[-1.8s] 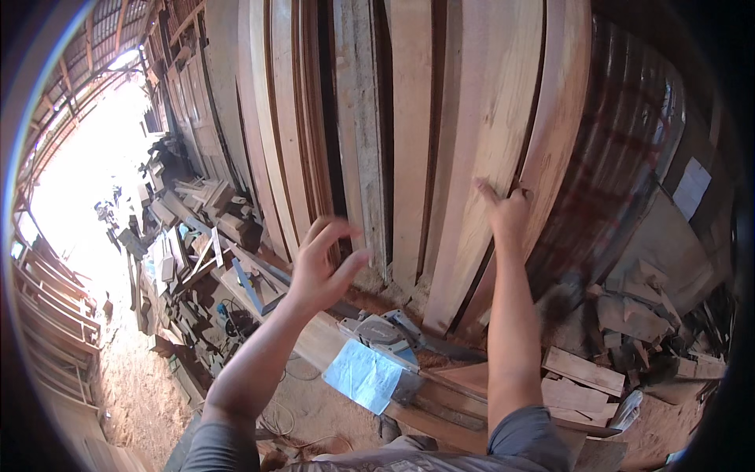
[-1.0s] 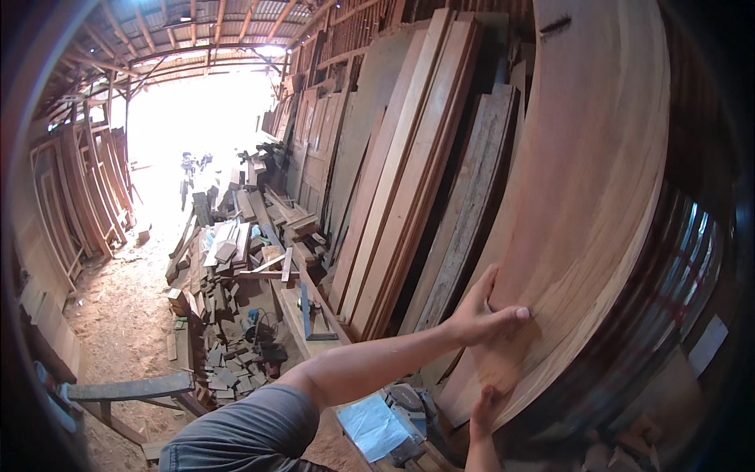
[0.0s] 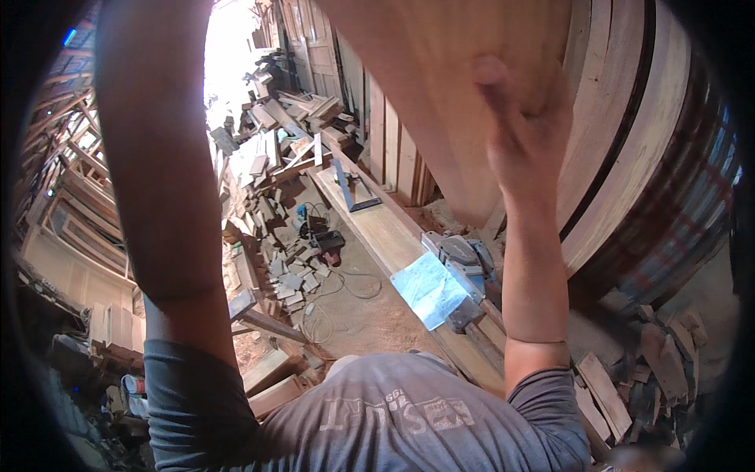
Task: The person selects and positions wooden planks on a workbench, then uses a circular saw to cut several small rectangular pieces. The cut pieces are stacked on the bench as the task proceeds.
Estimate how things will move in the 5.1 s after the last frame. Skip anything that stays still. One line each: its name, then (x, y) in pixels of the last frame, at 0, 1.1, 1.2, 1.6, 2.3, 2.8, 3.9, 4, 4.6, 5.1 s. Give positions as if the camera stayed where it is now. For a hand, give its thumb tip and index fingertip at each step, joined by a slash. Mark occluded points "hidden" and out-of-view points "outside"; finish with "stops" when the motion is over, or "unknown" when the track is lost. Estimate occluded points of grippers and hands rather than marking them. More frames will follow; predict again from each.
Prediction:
long mortised wooden plank with yellowish edge: (460, 59) (95, 342) (102, 358) (125, 421) outside outside (291, 469) (285, 463) (266, 451) (264, 448)
long mortised wooden plank: hidden (58, 292) (65, 317) (97, 397) (155, 467) outside outside (276, 467) (258, 454) (257, 452)
right hand: (468, 62)/(500, 53) (116, 338)/(76, 248) (118, 352)/(74, 271) (123, 394)/(81, 338) (166, 417)/(130, 407) (216, 434)/(183, 425) (254, 426)/(229, 427) (255, 428)/(230, 427) (247, 419)/(224, 425) (236, 391)/(212, 396)

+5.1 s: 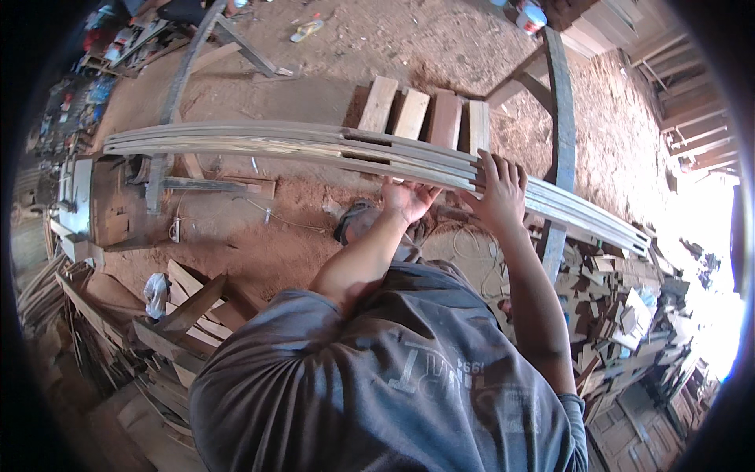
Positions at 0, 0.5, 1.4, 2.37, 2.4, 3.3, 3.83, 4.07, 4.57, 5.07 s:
left hand: (389, 161)/(425, 159) (263, 163)/(295, 146) (353, 166)/(391, 162) (222, 172)/(249, 149) (217, 173)/(243, 150) (301, 157)/(310, 179) (441, 293)/(461, 280) (461, 339)/(482, 323) (413, 257)/(421, 248) (423, 262)/(427, 257)
right hand: (465, 192)/(484, 151) (463, 190)/(483, 149) (467, 191)/(488, 151) (466, 191)/(485, 149) (465, 191)/(485, 149) (440, 245)/(448, 241) (444, 257)/(449, 253) (438, 269)/(445, 265) (359, 255)/(373, 218) (394, 262)/(412, 224)

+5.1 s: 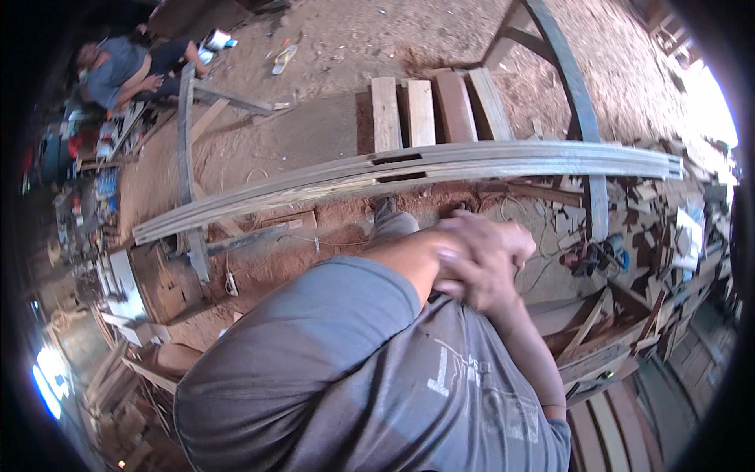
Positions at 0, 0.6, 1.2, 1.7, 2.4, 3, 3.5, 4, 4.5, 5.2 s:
long mortised wooden plank with yellowish edge: (399, 178) (399, 178) (402, 171) (397, 171) (402, 171) (412, 169) (410, 160) (423, 166) (438, 166) (453, 162)
long mortised wooden plank: (396, 158) (396, 158) (398, 154) (395, 153) (402, 155) (409, 147) (413, 128) (422, 127) (442, 122) (426, 128)
left hand: (484, 250)/(485, 243) (379, 254)/(376, 253) (248, 197)/(247, 189) (242, 191)/(252, 186) (314, 155)/(295, 139) (373, 163)/(349, 150) (359, 140)/(350, 130) (361, 130)/(357, 127) (353, 139)/(349, 119) (346, 180)/(345, 152)
right hand: (463, 270)/(470, 231) (492, 258)/(485, 249) (570, 168)/(558, 164) (561, 165)/(551, 165) (528, 158)/(532, 169) (529, 159)/(536, 165) (525, 153)/(534, 172) (524, 157)/(533, 176) (513, 148)/(527, 176) (506, 136)/(528, 177)

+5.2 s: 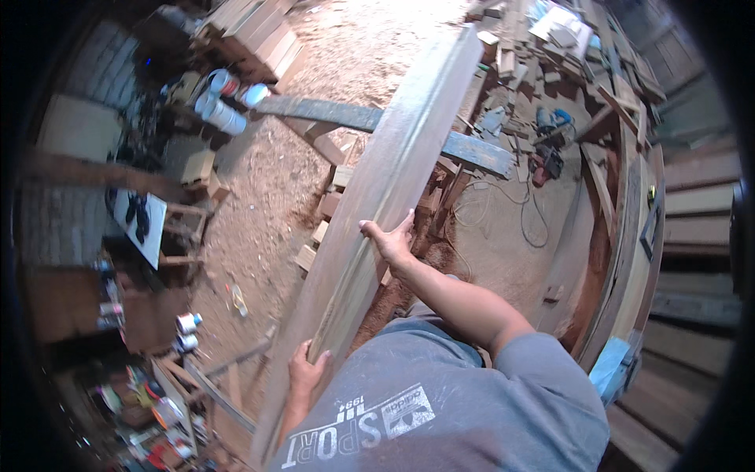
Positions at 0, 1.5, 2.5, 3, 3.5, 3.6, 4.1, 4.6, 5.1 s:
long mortised wooden plank with yellowish edge: (363, 277) (268, 286) (272, 264) (270, 273) (270, 273) (270, 273) (270, 273) (270, 273) (298, 228)
long mortised wooden plank: (336, 260) (336, 260) (342, 289) (355, 290) (378, 270) (373, 275) (378, 305) (380, 300) (370, 295)
left hand: (329, 355)/(311, 342) (257, 368)/(243, 348) (275, 335)/(268, 335) (301, 332)/(293, 341) (324, 348)/(316, 356) (327, 349)/(319, 356) (348, 385)/(326, 387) (296, 307)/(262, 285) (287, 311)/(269, 276)
right hand: (364, 224)/(417, 212) (295, 172)/(301, 173) (374, 212)/(375, 224) (389, 198)/(384, 212) (399, 209)/(391, 222) (400, 207)/(390, 220) (420, 207)/(390, 215) (371, 243)/(404, 222) (366, 248)/(401, 224)

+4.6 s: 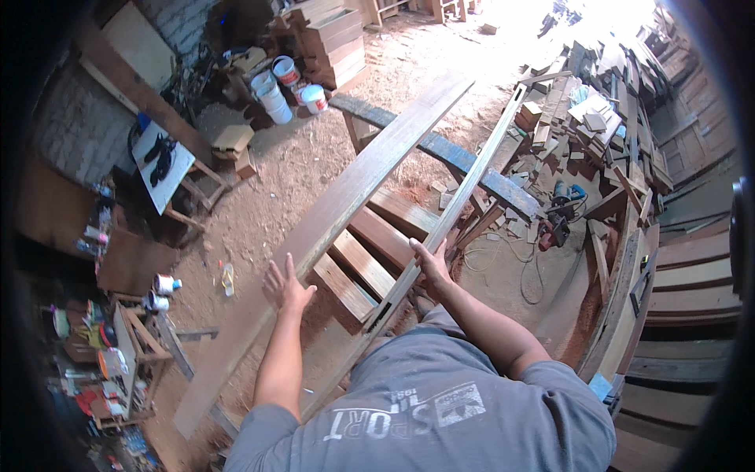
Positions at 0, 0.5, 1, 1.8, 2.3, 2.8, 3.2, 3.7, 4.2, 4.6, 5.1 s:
long mortised wooden plank with yellowish edge: (304, 248) (336, 218) (346, 276) (358, 282) (331, 271) (340, 236) (339, 221) stops
long mortised wooden plank: (383, 313) (378, 305) (374, 318) (373, 231) stops
left hand: (312, 289)/(287, 257) (301, 291)/(294, 252) (331, 324)/(327, 309) (346, 332)/(348, 309) (338, 320)/(329, 300) (444, 213)/(439, 202) (495, 168)/(487, 166) (484, 152)/(468, 128) (472, 164)/(456, 154) (479, 164)/(454, 146) (471, 172)/(446, 154)
right hand: (414, 242)/(440, 237) (408, 247)/(436, 239) (412, 245)/(440, 239) (434, 265)/(447, 254) (505, 355)/(506, 359) (531, 306)/(530, 309) (541, 305)/(541, 310) (566, 222)/(563, 228) (578, 151)/(577, 155) (596, 133)/(595, 138) (604, 126)/(600, 132)

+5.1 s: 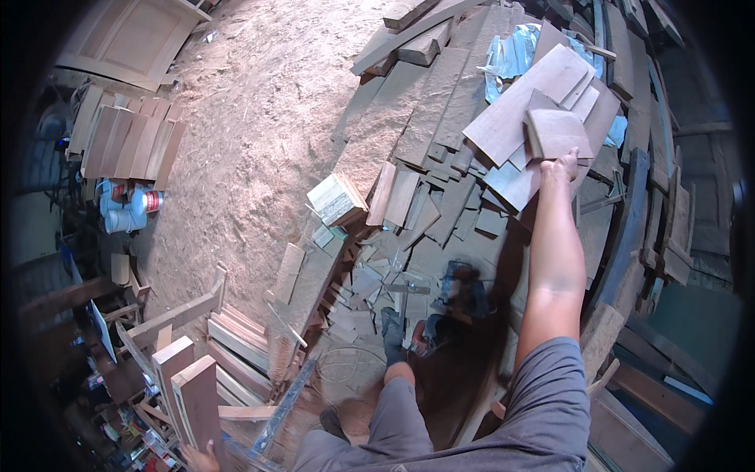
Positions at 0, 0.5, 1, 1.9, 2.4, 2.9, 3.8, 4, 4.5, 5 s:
small rectangular wooden piece: (558, 135) (565, 121) (552, 142) (327, 404) outside outside outside outside outside outside
small rectangular wooden piece: (545, 109) hidden hidden hidden hidden hidden outside outside outside outside
left hand: (209, 442)/(182, 441) (208, 445)/(179, 441) (212, 443)/(187, 444) (216, 428)/(189, 426) outside outside outside outside outside outside
right hand: (577, 146)/(567, 152) (563, 124)/(557, 127) (560, 148)/(576, 137) (343, 384)/(347, 374) outside outside outside (195, 469)/(197, 460) outside outside

